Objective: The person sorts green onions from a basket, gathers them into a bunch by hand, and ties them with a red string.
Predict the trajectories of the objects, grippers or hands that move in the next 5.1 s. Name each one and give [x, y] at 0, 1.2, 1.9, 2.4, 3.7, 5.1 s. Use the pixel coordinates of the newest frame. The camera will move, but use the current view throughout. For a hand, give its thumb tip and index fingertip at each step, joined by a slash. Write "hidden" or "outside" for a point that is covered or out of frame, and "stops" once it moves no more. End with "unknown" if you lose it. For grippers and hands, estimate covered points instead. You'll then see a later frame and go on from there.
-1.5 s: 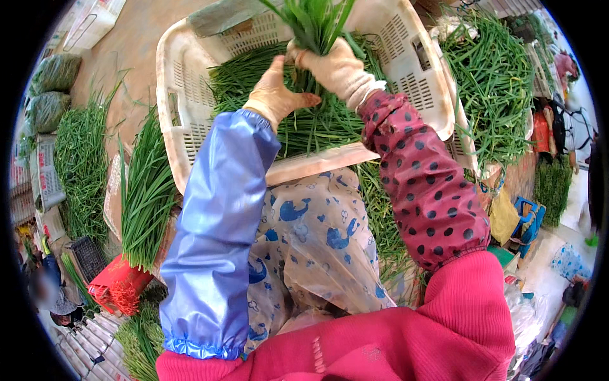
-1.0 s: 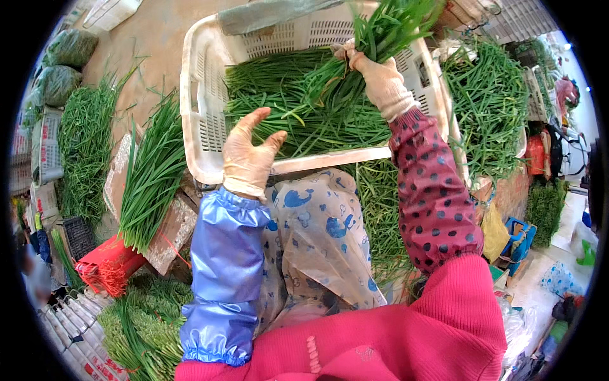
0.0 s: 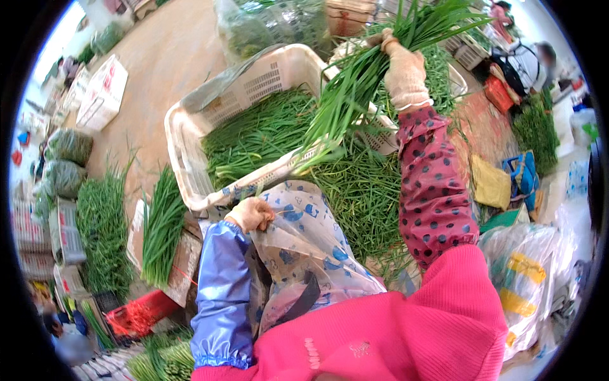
bunch of green onions: [366, 71] [284, 189] [284, 260] [301, 274] [276, 258] [268, 241]
left hand: [269, 216]/[272, 216] [280, 240]/[294, 231] [269, 306]/[274, 298] [292, 287]/[300, 264] [251, 280]/[265, 254] [250, 278]/[250, 254]
right hand: [384, 40]/[374, 37] [337, 205]/[287, 200] [377, 170]/[374, 167] [322, 283]/[275, 257] [368, 175]/[376, 165] [406, 162]/[396, 156]

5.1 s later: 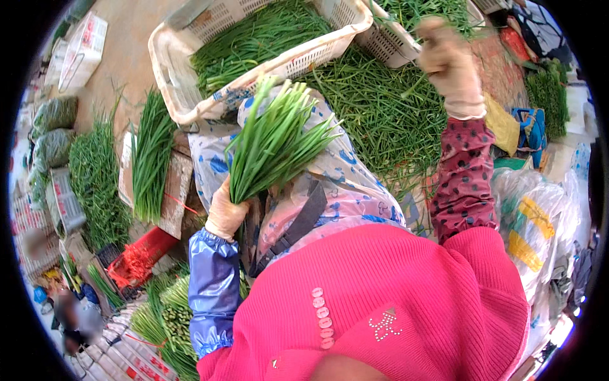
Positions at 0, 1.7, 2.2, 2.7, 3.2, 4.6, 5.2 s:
bunch of green onions: [266, 148] [252, 171] [242, 169] [238, 172] [223, 143] [341, 51] [295, 115]
left hand: [247, 193]/[246, 164] [245, 228]/[254, 211] [237, 225]/[253, 210] [234, 226]/[253, 209] [226, 220]/[252, 189] [283, 191]/[271, 139] [277, 115]/[264, 40]
right hand: [433, 55]/[422, 48] [308, 97]/[296, 79] [303, 120]/[290, 115] [354, 96]/[351, 90] [307, 135]/[278, 137] outside [245, 80]/[219, 65]

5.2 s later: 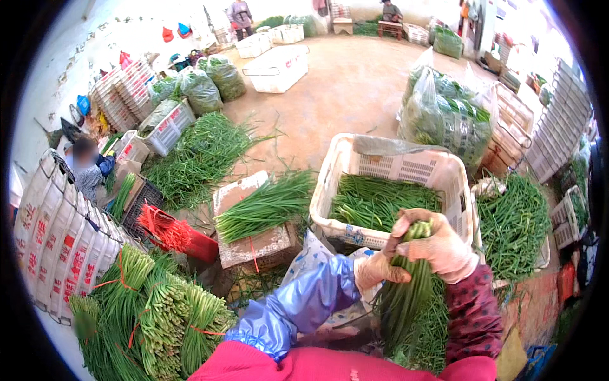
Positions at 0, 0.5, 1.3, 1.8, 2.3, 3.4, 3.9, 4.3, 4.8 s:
bunch of green onions: [407, 281] [379, 294] [272, 169] [265, 201] [266, 211] [274, 206] [269, 211] [269, 204] [272, 203]
red string: [253, 255] [253, 255] [253, 255] [253, 255] [250, 250] [254, 249] [258, 260] [235, 216] [234, 210]
left hand: [402, 276]/[416, 227] [387, 261]/[401, 250] [282, 224]/[248, 214] [250, 234]/[237, 212] [247, 239]/[235, 213] [247, 233]/[235, 210] [255, 270]/[261, 260] [239, 219]/[246, 226] [235, 216]/[243, 222]
right hand: [406, 250]/[401, 232] [357, 237]/[349, 220] [287, 173]/[270, 161] [251, 218]/[238, 206] [242, 197]/[240, 194] [240, 208]/[241, 208] stops

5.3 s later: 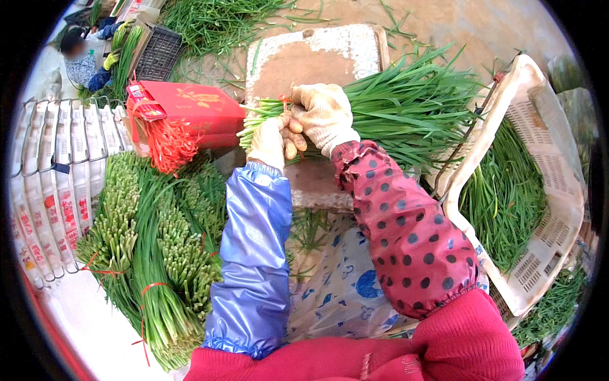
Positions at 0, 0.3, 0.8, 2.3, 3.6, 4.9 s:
bunch of green onions: [366, 110] [373, 117] [381, 111] [352, 132] [359, 111] [380, 111]
red string: [285, 103] [288, 105] [291, 109] hidden hidden [286, 143]
left hand: [283, 112]/[295, 127] [297, 101]/[302, 126] [293, 115]/[303, 125] [295, 146]/[292, 133] [305, 125]/[304, 121] [310, 138]/[296, 112]
right hand: [297, 106]/[298, 104] [304, 114]/[304, 92] [293, 112]/[292, 107] [391, 131]/[375, 102] [336, 149]/[341, 141] [285, 163]/[281, 151]

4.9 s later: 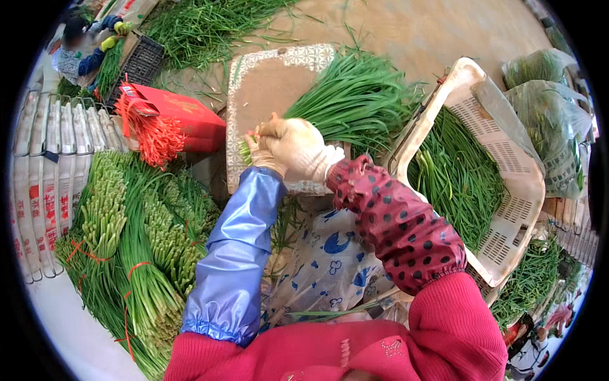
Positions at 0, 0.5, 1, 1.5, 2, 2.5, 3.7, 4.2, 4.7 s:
bunch of green onions: [333, 110] [319, 110] [347, 97] outside hidden [56, 230] hidden hidden hidden
red string: [257, 135] [305, 156] [303, 105] outside hidden [52, 207] hidden hidden hidden
left hand: [276, 139]/[264, 116] [291, 138]/[274, 103] [338, 107]/[324, 86] outside unknown
right hand: [257, 147]/[254, 140] [335, 191]/[330, 175] [395, 226]/[395, 216] [404, 208]/[400, 201] [408, 206]/[404, 199] [418, 224]/[416, 216] [461, 280]/[464, 270] [473, 232]/[485, 215] [407, 173]/[417, 156]

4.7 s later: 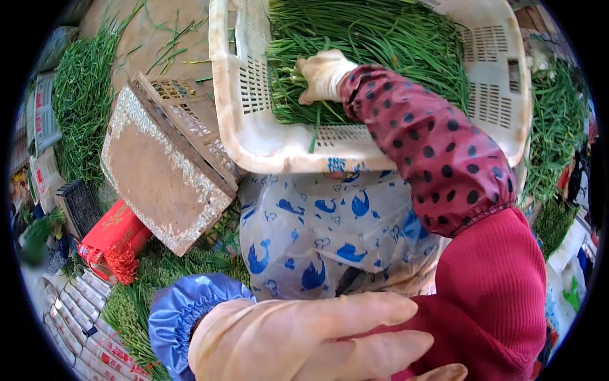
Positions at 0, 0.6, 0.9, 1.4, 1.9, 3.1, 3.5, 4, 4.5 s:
bunch of green onions: hidden hidden [339, 71] [329, 56] [339, 47] [362, 37] [340, 45] [353, 52] hidden
left hand: outside [332, 254]/[378, 222] [340, 221]/[363, 188] [322, 81]/[305, 48] [310, 17]/[299, 10] [294, 13]/outside outside [313, 86]/[313, 54] [311, 76]/[309, 48]
right hand: [305, 100]/[307, 70] [278, 70]/[272, 56] [264, 59]/[264, 57] [317, 38]/[311, 8] [330, 31]/outside [346, 4]/outside [327, 22]/outside [333, 13]/outside unknown

